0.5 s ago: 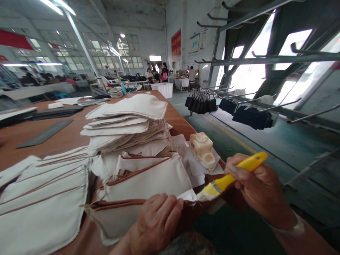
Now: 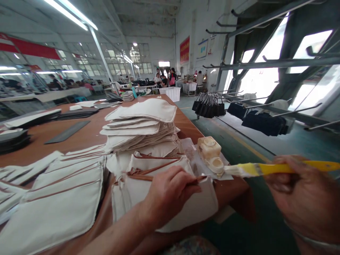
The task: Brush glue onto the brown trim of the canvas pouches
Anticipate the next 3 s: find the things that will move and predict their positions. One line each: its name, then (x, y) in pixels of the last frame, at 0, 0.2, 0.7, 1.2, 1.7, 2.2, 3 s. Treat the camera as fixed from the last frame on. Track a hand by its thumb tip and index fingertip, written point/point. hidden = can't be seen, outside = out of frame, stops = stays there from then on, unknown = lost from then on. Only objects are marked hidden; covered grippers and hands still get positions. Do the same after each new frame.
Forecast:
yellow glue brush: (279, 169) (270, 172) (254, 180) (217, 179) (211, 181) (231, 182) (239, 188)
canvas pouch with brown trim: (170, 202) (240, 208) (162, 222) (163, 222) (163, 220) (166, 222) (166, 234)
left hand: (199, 187)/(194, 184) (202, 110)/(203, 150) (167, 182)/(166, 181) (182, 192)/(182, 192) (183, 198)/(183, 198) (183, 204)/(181, 209) (180, 219)/(175, 226)

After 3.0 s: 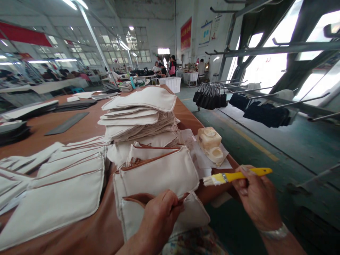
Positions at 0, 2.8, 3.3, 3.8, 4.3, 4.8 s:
yellow glue brush: (237, 176) hidden (225, 149) (230, 160) (215, 158) (219, 159)
canvas pouch with brown trim: (165, 218) (76, 187) stops
canvas pouch with brown trim: (157, 177) (159, 182) (161, 181) (162, 186) (166, 189) (168, 190)
left hand: (179, 205)/(174, 211) (173, 155)/(172, 155) (177, 157)/(177, 157) (180, 159)/(180, 162) (184, 165)/(184, 168) (185, 168)/(187, 170)

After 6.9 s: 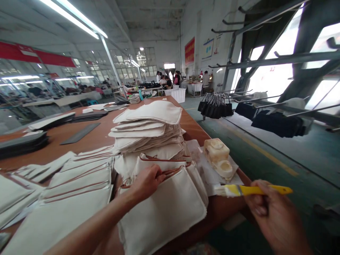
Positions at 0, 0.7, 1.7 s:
yellow glue brush: (253, 191) (239, 183) (211, 181)
canvas pouch with brown trim: (164, 211) (166, 219) (167, 226)
left hand: (164, 176)/(161, 178) (176, 195)/(177, 197) (188, 197)/(190, 200)
right hand: (252, 181)/(254, 192) (244, 176)/(243, 183) (213, 170)/(213, 177)

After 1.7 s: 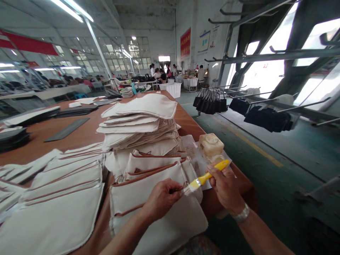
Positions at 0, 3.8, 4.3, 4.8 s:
yellow glue brush: (206, 177) hidden hidden (256, 167)
canvas pouch with brown trim: (161, 224) (25, 236) (48, 213) (48, 213)
canvas pouch with brown trim: (143, 188) (143, 188) (143, 188) (153, 194)
left hand: (182, 194)/(185, 197) (58, 208)/(66, 190) (107, 171)/(112, 166) (170, 170)/(169, 170)

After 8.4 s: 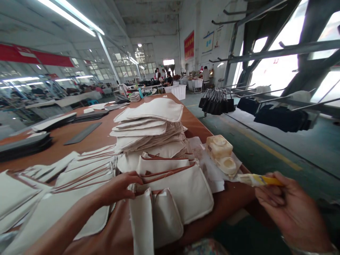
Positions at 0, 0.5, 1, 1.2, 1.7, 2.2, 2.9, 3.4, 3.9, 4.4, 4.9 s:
yellow glue brush: (259, 181) (229, 192) (226, 193) (226, 195) (233, 197) (231, 198) (228, 200) (229, 200) (225, 199) (196, 195) (192, 195)
canvas pouch with brown trim: (157, 220) (150, 231) (151, 236) (151, 238) (123, 253) (133, 248) (131, 254) (135, 251) (134, 247) (139, 251) (146, 248)
left hand: (138, 193)/(142, 190) (159, 201)/(161, 196) (158, 205)/(163, 203) (157, 207)/(158, 212) (131, 227)/(124, 233) (148, 210)/(146, 206) (154, 218)/(155, 222) (160, 221)/(161, 209) (158, 206)/(159, 204) (166, 216)/(168, 215) (167, 214)/(168, 219)
right hand: (270, 175)/(275, 181) (233, 183)/(234, 191) (229, 185)/(233, 193) (229, 188)/(232, 194) (236, 187)/(239, 198) (233, 190)/(240, 201) (230, 195)/(239, 204) (231, 192)/(240, 204) (228, 190)/(232, 200) (196, 187)/(196, 192) (195, 188)/(195, 195)

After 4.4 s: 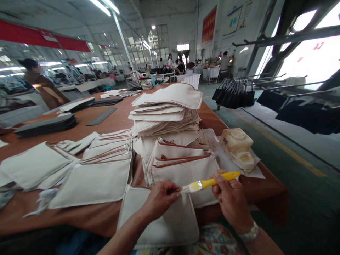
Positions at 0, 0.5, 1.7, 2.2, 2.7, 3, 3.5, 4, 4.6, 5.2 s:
yellow glue brush: (212, 181) (210, 181) hidden hidden (295, 168) (254, 155) (272, 164) (275, 166) (260, 166) (263, 179)
canvas pouch with brown trim: (158, 220) (167, 217) (57, 252) (70, 196) (124, 169) stops
canvas pouch with brown trim: (189, 176) (189, 176) (189, 176) (189, 176) (199, 178) (206, 177) (205, 179) (211, 181) (221, 188) (205, 183)
left hand: (179, 195)/(180, 196) (182, 194)/(181, 198) (141, 211)/(140, 210) (130, 159)/(129, 155) (201, 159)/(198, 159) (203, 160)/(203, 157) (201, 163)/(202, 159) (207, 166)/(209, 168) (211, 174)/(211, 179) (218, 198)/(215, 191)

